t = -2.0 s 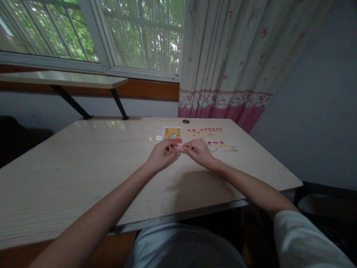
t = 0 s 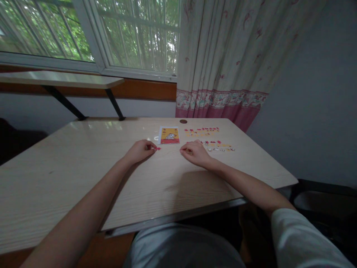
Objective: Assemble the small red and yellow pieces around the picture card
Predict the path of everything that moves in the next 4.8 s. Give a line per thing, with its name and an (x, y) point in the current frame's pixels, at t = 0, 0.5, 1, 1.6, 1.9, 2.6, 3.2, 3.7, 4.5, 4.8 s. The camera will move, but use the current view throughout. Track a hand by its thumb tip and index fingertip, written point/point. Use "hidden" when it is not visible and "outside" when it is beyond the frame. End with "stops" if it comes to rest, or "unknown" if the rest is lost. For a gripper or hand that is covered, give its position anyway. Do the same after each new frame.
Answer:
red puzzle piece: (158, 148) (158, 149) (158, 149) (158, 149) (158, 149) (166, 148) (171, 150) (171, 152) (158, 148) (158, 148)
red puzzle piece with dark mark: hidden hidden hidden hidden (206, 129) (182, 144) (177, 149) (177, 152) (180, 144) (180, 147)
left hand: (156, 150)/(156, 149) (156, 150)/(156, 150) (155, 150)/(156, 150) (156, 150)/(156, 149) (156, 150)/(157, 149) (168, 149)/(168, 151) (175, 150)/(175, 153) (174, 153)/(173, 156) (154, 146)/(156, 147) (156, 148)/(157, 148)
right hand: (181, 151)/(181, 153) (199, 131)/(198, 131) (206, 128)/(205, 128) (207, 129)/(207, 130) (207, 130)/(207, 131) (180, 143)/(183, 142) (176, 149)/(177, 149) (177, 156)/(175, 151) (182, 148)/(181, 144) (181, 149)/(182, 146)

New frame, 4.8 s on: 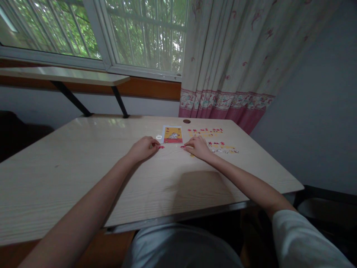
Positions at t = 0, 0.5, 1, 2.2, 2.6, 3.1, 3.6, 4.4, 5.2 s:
red puzzle piece: (161, 147) (162, 147) (162, 148) (161, 147) (161, 147) (160, 147) (161, 148) (162, 150) (167, 155)
red puzzle piece with dark mark: (182, 147) (182, 147) (181, 147) (181, 147) (181, 147) (181, 147) (181, 148) (171, 171) (164, 178)
right hand: (184, 149)/(184, 146) (183, 151)/(180, 149) (183, 151)/(180, 149) (186, 148)/(184, 147) (216, 133)/(214, 133) (215, 135)/(213, 135) (185, 147)/(182, 147) (171, 174)/(171, 172) (174, 160)/(166, 158)

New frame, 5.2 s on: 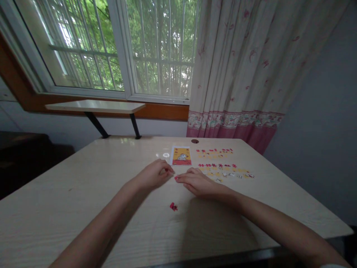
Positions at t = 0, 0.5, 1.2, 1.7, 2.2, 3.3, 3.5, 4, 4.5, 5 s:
red puzzle piece: (176, 179) (188, 189) (197, 200) stops
red puzzle piece with dark mark: (173, 206) (173, 207) (165, 200) (166, 200) (165, 205) stops
left hand: (172, 173)/(174, 175) (170, 209)/(174, 210) (161, 197)/(164, 199) (162, 200)/(164, 203) (162, 205)/(163, 207) (164, 207)/(164, 209) (164, 206)/(164, 208) (165, 193)/(165, 197) (169, 166)/(168, 169) (166, 168)/(165, 171)
right hand: (184, 185)/(176, 182) (195, 195)/(187, 195) (199, 203)/(196, 202) (200, 207)/(199, 205) (200, 206)/(199, 205) (200, 206)/(198, 205) (200, 206)/(199, 204) (210, 168)/(209, 169) (209, 155)/(209, 153) (208, 153)/(208, 152)

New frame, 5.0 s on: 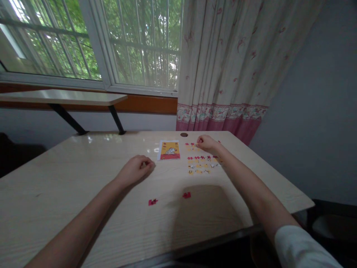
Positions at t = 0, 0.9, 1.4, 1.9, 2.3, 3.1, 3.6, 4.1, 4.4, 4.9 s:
yellow puzzle piece with red spot: (196, 144) (181, 166) stops
right hand: (197, 146)/(197, 145) (179, 167)/(179, 166) (185, 161)/(184, 162) (223, 147)/(221, 145) (226, 147)/(221, 144) (218, 148)/(219, 148) (220, 151)/(220, 149) stops

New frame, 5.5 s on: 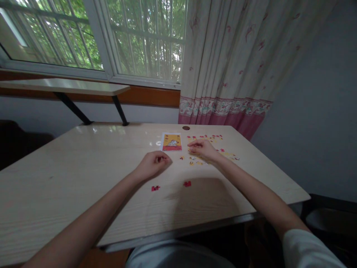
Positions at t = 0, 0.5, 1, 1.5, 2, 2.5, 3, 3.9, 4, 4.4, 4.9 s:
yellow puzzle piece with red spot: (190, 150) (175, 157) (175, 154) (168, 154) (158, 157) stops
left hand: (169, 160)/(169, 162) (173, 158)/(173, 161) (174, 158)/(175, 151) (167, 156)/(167, 153) (156, 157)/(157, 156) (155, 157)/(157, 156) (155, 156)/(157, 156) (152, 190)/(146, 176) (152, 190)/(145, 176) (152, 186)/(144, 175) (150, 186)/(143, 174)
right hand: (189, 150)/(189, 147) (176, 160)/(178, 155) (178, 157)/(177, 153) (183, 155)/(181, 154) (184, 158)/(182, 158) (184, 157)/(184, 157) (185, 157)/(185, 156) (183, 184)/(184, 182) (182, 184)/(184, 182) (186, 181)/(187, 180) (186, 182)/(187, 181)

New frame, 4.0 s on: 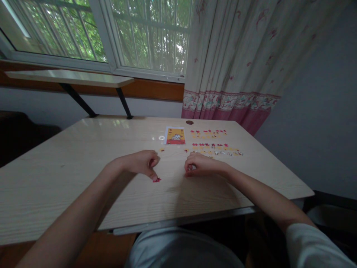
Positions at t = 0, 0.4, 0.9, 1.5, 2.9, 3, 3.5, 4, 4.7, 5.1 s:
left hand: (156, 180)/(150, 167) (157, 177)/(148, 166) (155, 177)/(148, 166) (158, 153)/(155, 152) (154, 153)/(158, 152) stops
right hand: (186, 176)/(188, 174) (189, 173)/(191, 172) (189, 174)/(191, 173) (193, 165)/(192, 163) (191, 154)/(187, 151) (191, 154)/(187, 150) (202, 142)/(200, 140) (207, 140)/(205, 139) (220, 134)/(218, 133) (225, 132)/(221, 131)

